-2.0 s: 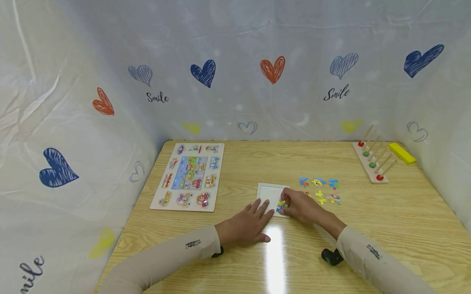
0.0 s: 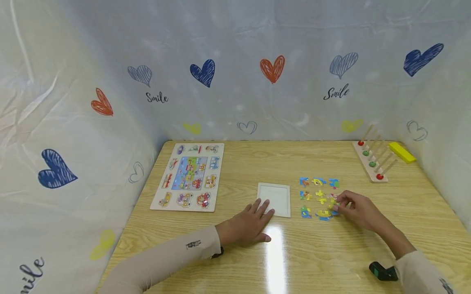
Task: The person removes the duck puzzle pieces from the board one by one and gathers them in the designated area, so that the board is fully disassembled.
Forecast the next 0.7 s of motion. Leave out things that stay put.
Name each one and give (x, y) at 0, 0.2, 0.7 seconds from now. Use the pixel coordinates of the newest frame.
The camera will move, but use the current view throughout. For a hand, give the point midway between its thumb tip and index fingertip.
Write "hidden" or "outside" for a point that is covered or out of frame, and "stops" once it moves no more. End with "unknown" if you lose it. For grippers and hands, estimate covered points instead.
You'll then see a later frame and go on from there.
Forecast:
blue and yellow jigsaw piece: (334, 205) (336, 209) (339, 213)

